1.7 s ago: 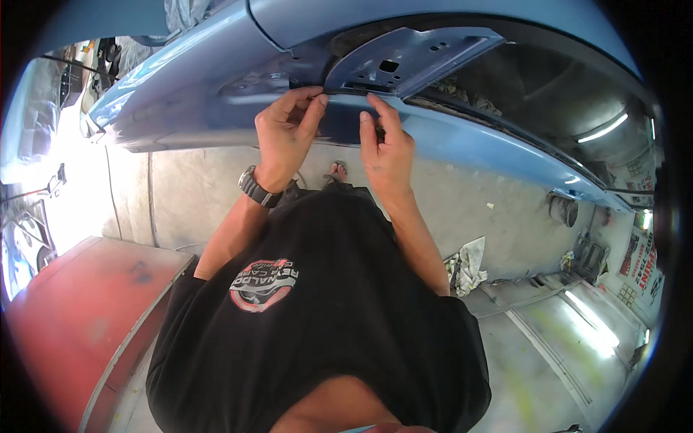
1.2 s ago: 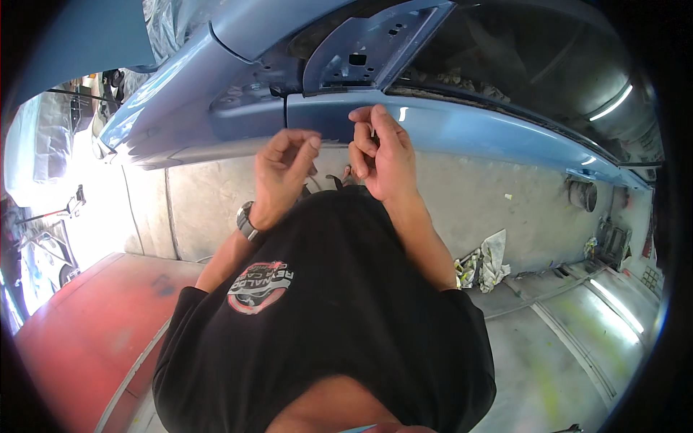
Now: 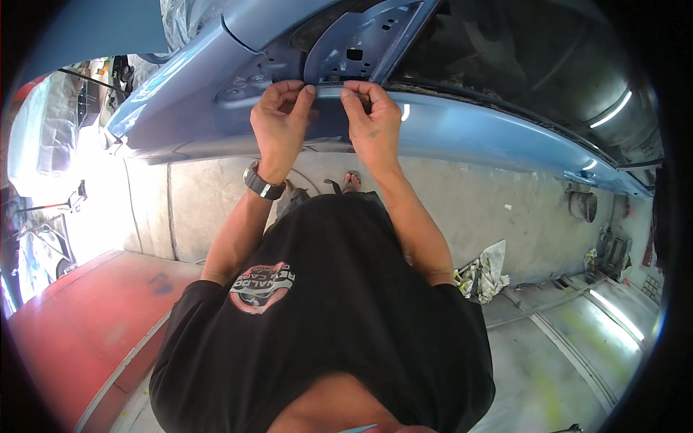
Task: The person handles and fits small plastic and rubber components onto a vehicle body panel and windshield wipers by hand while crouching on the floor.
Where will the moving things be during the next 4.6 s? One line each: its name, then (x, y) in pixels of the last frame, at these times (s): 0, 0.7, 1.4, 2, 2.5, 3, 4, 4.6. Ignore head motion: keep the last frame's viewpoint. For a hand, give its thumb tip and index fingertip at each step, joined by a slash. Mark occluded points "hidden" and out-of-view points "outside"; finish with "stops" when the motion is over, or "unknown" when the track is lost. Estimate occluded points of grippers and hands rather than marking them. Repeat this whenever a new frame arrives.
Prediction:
small black plastic trim end piece: hidden (371, 127) (344, 127) (327, 126) (345, 120) (327, 114) (328, 109) (331, 88)
small black plastic clip with thin stem: hidden (279, 128) hidden hidden hidden hidden hidden (283, 98)
left hand: (313, 90)/(304, 87) (275, 109)/(285, 104) (337, 154)/(333, 150) (317, 141)/(314, 139) (319, 135)/(311, 122) (316, 117)/(315, 113) (309, 117)/(313, 105) (309, 93)/(301, 83)
right hand: (344, 91)/(345, 88) (402, 101)/(358, 110) (401, 112)/(335, 97) (334, 137)/(327, 113) (340, 119)/(339, 111) (339, 120)/(334, 120) (324, 119)/(320, 113) (340, 96)/(340, 81)

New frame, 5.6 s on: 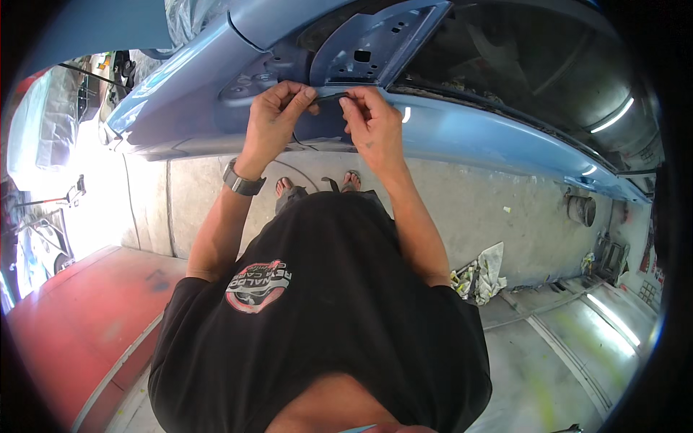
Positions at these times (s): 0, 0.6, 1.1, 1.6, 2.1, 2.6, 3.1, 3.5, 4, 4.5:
small black plastic trim end piece: (330, 96) (335, 86) (341, 91) (337, 100) (341, 84) (256, 141) (196, 194) (134, 223) (93, 187) (80, 172)
small black plastic clip with thin stem: hidden hidden hidden hidden hidden hidden hidden (120, 258) (86, 237) hidden
left hand: (314, 92)/(315, 95) (313, 90)/(309, 92) (330, 111)/(333, 111) (328, 103)/(325, 94) (330, 95)/(327, 92) (312, 115)/(318, 113) (152, 207)/(172, 187) (105, 265)/(108, 237) (79, 232)/(81, 222) (50, 219)/(52, 214)
right hand: (343, 102)/(348, 97) (353, 93)/(356, 90) (336, 103)/(340, 103) (349, 103)/(343, 107) (357, 95)/(356, 91) (343, 130)/(341, 128) (202, 192)/(205, 190) (134, 223)/(138, 222) (93, 187)/(97, 186) (80, 171)/(84, 170)

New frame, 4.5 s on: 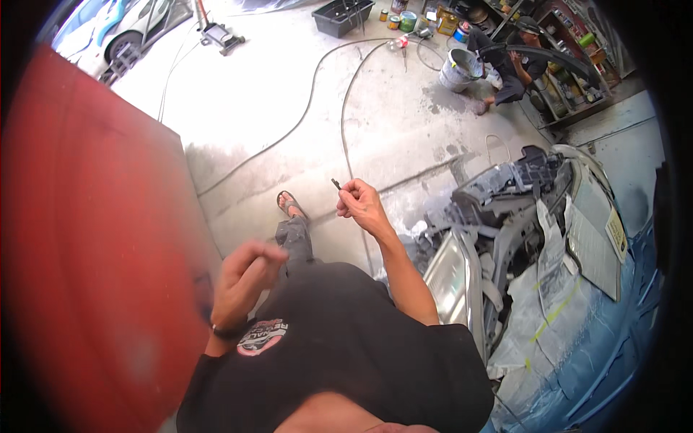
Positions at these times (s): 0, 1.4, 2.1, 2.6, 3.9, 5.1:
small black plastic trim end piece: (337, 185) (328, 28) (327, 15) (333, 18) hidden hidden
small black plastic clip with thin stem: hidden hidden outside (320, 2) (346, 5) (348, 9)
left hand: (263, 264)/(277, 259) outside outside outside/(326, 4) (348, 1)/(354, 5) (350, 5)/(355, 8)
right hand: (342, 191)/(343, 194) (329, 28)/(331, 30) (328, 16)/(328, 16) (333, 18)/(333, 20) (346, 5)/(346, 7) (348, 7)/(348, 10)

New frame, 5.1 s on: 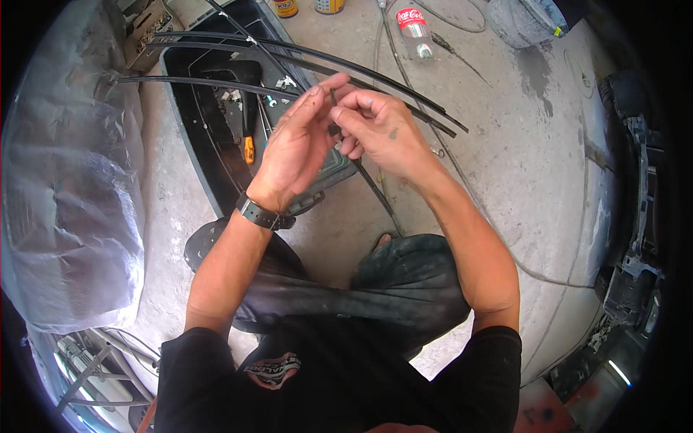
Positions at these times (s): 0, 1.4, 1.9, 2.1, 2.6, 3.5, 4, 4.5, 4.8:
small black plastic trim end piece: hidden hidden hidden hidden hidden (348, 152) (343, 146) (348, 133) (346, 129)
small black plastic clip with thin stem: (334, 114) (365, 95) (414, 84) (419, 94) (383, 120) (373, 150) hidden hidden hidden
long black trim strip with white clips: (290, 78) (284, 53) (403, 29) (467, 45) (479, 274) (417, 295) (397, 297) (397, 297) (324, 282)
left hand: (318, 89)/(344, 79) (329, 113)/(325, 105) (338, 149)/(350, 133) (313, 180)/(330, 168) (353, 261)/(375, 245) (356, 285)/(372, 261) (345, 306)/(374, 248) (160, 310)/(165, 296) (277, 264)/(301, 247)
right hand: (336, 110)/(334, 118) (366, 93)/(367, 100) (423, 69)/(412, 79) (429, 76)/(414, 87) (389, 108)/(384, 118) (360, 161)/(363, 142) (358, 158)/(361, 142) (360, 143)/(363, 133) (358, 140)/(363, 133)

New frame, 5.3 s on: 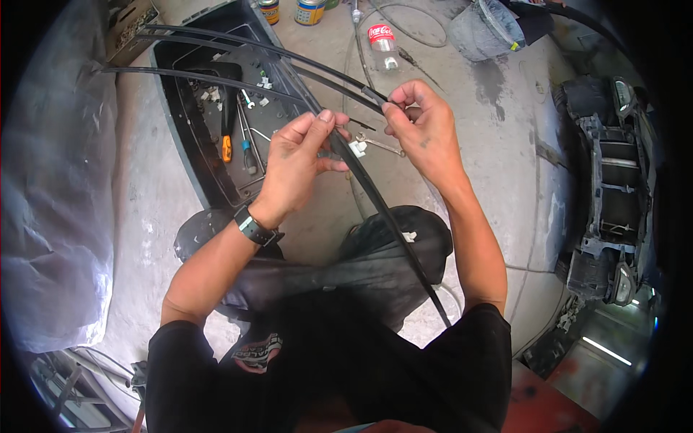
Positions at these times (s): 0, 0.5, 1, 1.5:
small black plastic trim end piece: (377, 97) (357, 78) (328, 49) (323, 64)
long black trim strip with white clips: (384, 211) (361, 188) (368, 175) (340, 181)
left hand: (328, 116)/(345, 121) (306, 67)/(313, 83) (333, 84)/(336, 99) (288, 69)/(315, 77)
right hand: (389, 107)/(393, 104) (371, 86)/(375, 84) (339, 62)/(346, 61) (340, 69)/(343, 69)

